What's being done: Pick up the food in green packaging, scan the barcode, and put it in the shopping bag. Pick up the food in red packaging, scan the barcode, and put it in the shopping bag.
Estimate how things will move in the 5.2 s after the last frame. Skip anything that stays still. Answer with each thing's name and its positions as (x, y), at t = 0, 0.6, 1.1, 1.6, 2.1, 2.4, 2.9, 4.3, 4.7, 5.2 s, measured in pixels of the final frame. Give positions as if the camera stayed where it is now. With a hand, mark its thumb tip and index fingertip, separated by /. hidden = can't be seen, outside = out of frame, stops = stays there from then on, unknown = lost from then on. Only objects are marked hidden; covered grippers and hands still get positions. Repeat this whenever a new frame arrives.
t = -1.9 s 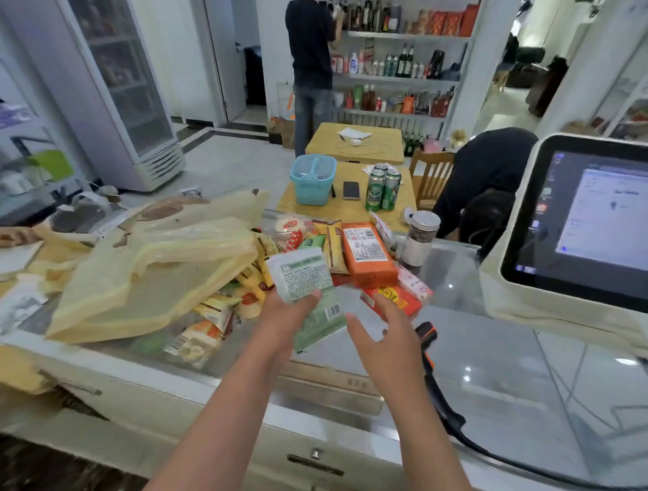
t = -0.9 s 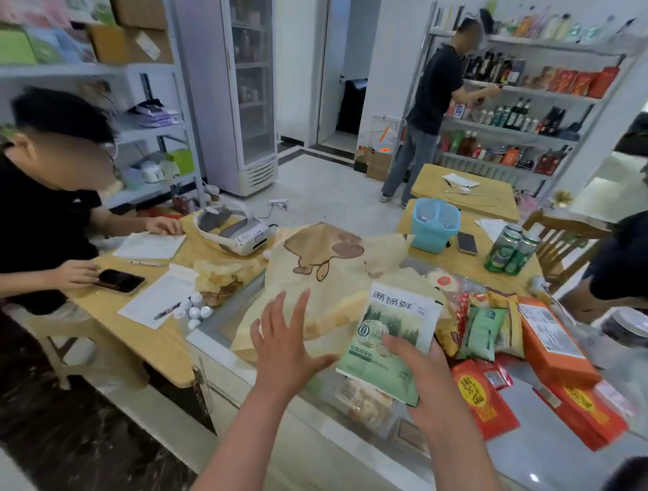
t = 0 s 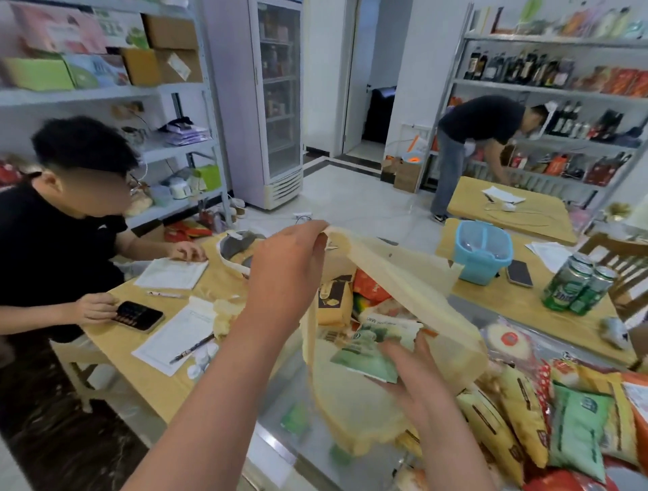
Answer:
yellow plastic shopping bag: (390, 334) (407, 336) (353, 333) (379, 358) stops
small red food box: (562, 483) (562, 483) (562, 483) outside outside outside outside outside outside outside
left hand: (318, 233)/(325, 223) (335, 229)/(339, 236) (448, 301)/(414, 322) (640, 393)/(609, 424) outside outside outside outside outside outside
right hand: (378, 343)/(393, 319) (384, 301)/(380, 298) (427, 384)/(413, 369) outside/(606, 489) outside outside outside outside outside outside

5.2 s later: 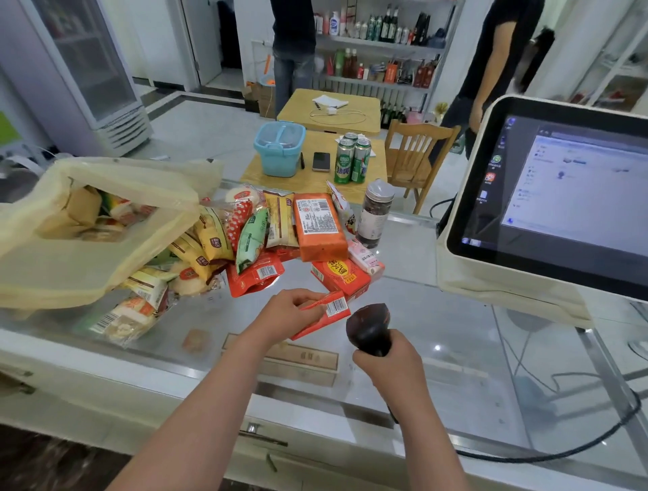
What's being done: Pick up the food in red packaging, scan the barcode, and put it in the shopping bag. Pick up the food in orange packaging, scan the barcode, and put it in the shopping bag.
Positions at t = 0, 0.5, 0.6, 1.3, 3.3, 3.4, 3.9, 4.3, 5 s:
yellow plastic shopping bag: (101, 231) (101, 231) (101, 231) (101, 231) hidden (58, 155) (117, 195) (99, 214) (127, 227)
small red food box: (321, 313) (317, 325) (310, 328) (106, 288) hidden (124, 179) (132, 223) stops
black barcode scanner: (374, 344) (367, 345) (364, 342) (353, 344) stops
left hand: (327, 302)/(327, 293) (327, 325)/(320, 301) (320, 335)/(314, 306) (47, 284)/(41, 214) unknown
right hand: (355, 353)/(364, 339) (351, 362)/(362, 341) (354, 351)/(382, 320) (91, 282)/(117, 273) unknown

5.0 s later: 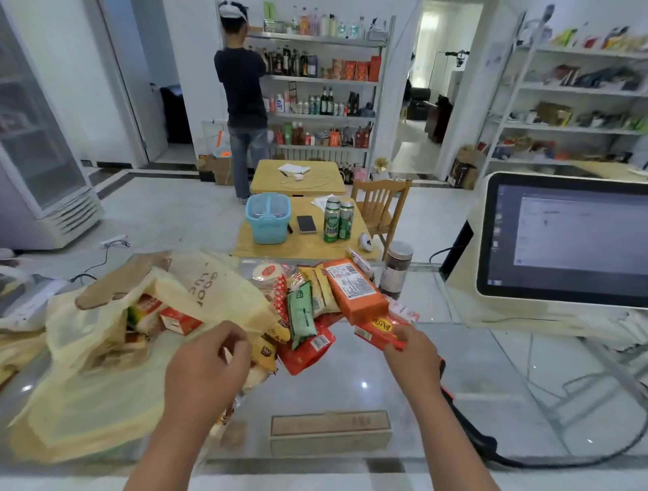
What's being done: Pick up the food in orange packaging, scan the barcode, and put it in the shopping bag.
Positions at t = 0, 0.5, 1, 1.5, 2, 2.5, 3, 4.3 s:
small red food box: (381, 332) (383, 335) (395, 352) (410, 340) (359, 363) (376, 361) (380, 365) (381, 371)
black barcode scanner: (461, 415) (461, 415) (461, 415) (461, 415) (434, 395) (463, 386) (472, 383) (458, 383)
left hand: (240, 342)/(248, 350) (301, 337)/(308, 341) (345, 333)/(348, 354) (427, 317)/(426, 322) (390, 340)/(366, 331) (403, 337)/(389, 331) (401, 339)/(390, 339) (417, 363)/(396, 342)
right hand: (392, 345)/(389, 332) (377, 343)/(401, 317) (385, 329)/(404, 334) (430, 349)/(436, 358) (429, 415)/(428, 384) (460, 405)/(466, 399) (467, 393)/(467, 388) (446, 404)/(449, 388)

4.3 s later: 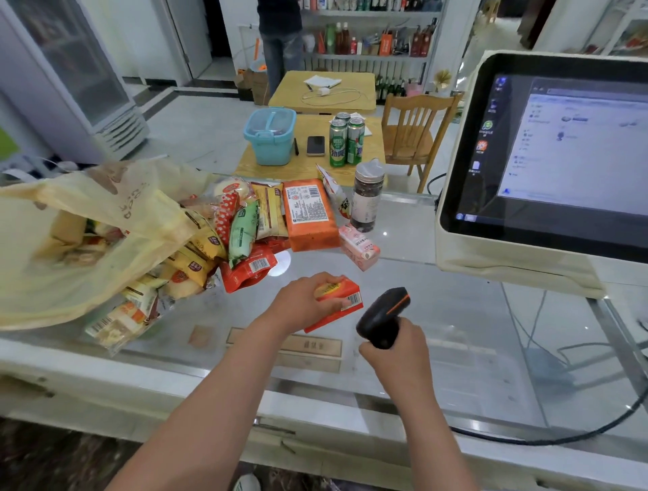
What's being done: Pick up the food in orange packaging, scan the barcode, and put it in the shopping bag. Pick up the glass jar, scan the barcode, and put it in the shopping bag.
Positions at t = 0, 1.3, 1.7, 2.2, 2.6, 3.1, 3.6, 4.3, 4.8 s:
yellow plastic shopping bag: (91, 243) (128, 225) (106, 217) (122, 207) (112, 224) (94, 226) (114, 236) stops
small red food box: (334, 303) (42, 264) (95, 209) (92, 215) (80, 219) hidden hidden hidden hidden
orange food pack with white label: (309, 214) (309, 214) (309, 214) (309, 214) (309, 214) (309, 214) (309, 213) (252, 203) (269, 261)
left hand: (347, 299)/(338, 274) (14, 209)/outside outside outside outside (36, 182)/(34, 195) (238, 200)/(227, 226) (175, 207)/(172, 186) (177, 267)/(195, 234)
right hand: (361, 344)/(372, 329) (50, 258)/(63, 271) (95, 206)/(108, 218) (102, 165)/(118, 162) (90, 177)/(92, 167) (214, 238)/(197, 225) (315, 215)/(332, 225) (236, 213)/(304, 201) (258, 251)/(275, 239)

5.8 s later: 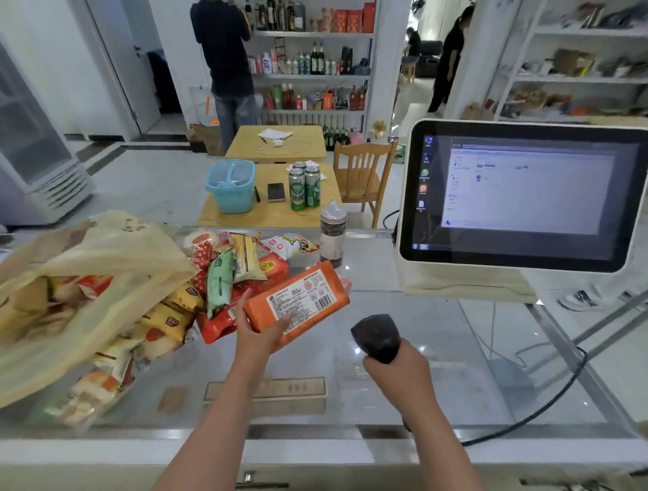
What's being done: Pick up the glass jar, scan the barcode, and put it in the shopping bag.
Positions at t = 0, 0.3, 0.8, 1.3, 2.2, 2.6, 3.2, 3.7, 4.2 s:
yellow plastic shopping bag: (81, 299) (81, 299) (81, 299) (81, 299) (81, 299) (98, 277) (93, 271) (46, 277) outside
black barcode scanner: (381, 349) (367, 352) (369, 351) (368, 354) (358, 373) stops
orange food pack with white label: (299, 303) (298, 311) (298, 313) (299, 313) (162, 320) (43, 374) (59, 295) (75, 251) hidden
left hand: (291, 318)/(252, 290) (290, 327)/(255, 295) (289, 329)/(255, 297) (289, 329)/(255, 299) (28, 379)/(18, 339) outside outside outside outside
right hand: (370, 360)/(377, 360) (358, 363)/(360, 357) (360, 365)/(360, 356) (358, 367)/(362, 362) (152, 344)/(170, 320) (64, 369)/(60, 366) (15, 292)/(59, 294) (35, 255)/(36, 276) (75, 272)/(59, 282)

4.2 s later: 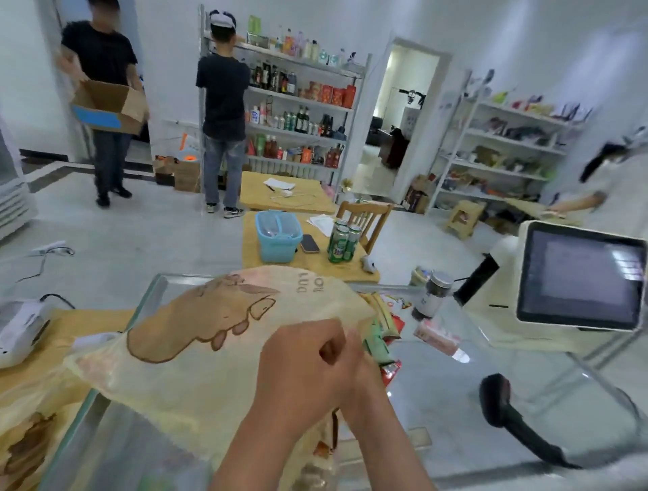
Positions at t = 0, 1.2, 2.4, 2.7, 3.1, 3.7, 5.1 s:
yellow plastic shopping bag: (228, 359) (310, 364) stops
black barcode scanner: (514, 420) (514, 420) (514, 420) (514, 420) (508, 413) (600, 407) (563, 410)
glass jar with silver lid: (431, 297) (434, 288) (576, 331) (536, 336) (479, 350) (467, 348) (441, 372)
left hand: (360, 335)/(331, 368) (415, 296)/(417, 313) (603, 326)/(573, 315) (573, 331)/(558, 333) (506, 351)/(503, 342) (497, 343)/(476, 335) (476, 367)/(445, 357)
right hand: (327, 337)/(318, 346) (442, 276)/(447, 266) (627, 338)/(582, 325) (584, 341)/(548, 344) (506, 431)/(500, 409) (583, 413)/(578, 408) (530, 427)/(524, 411)

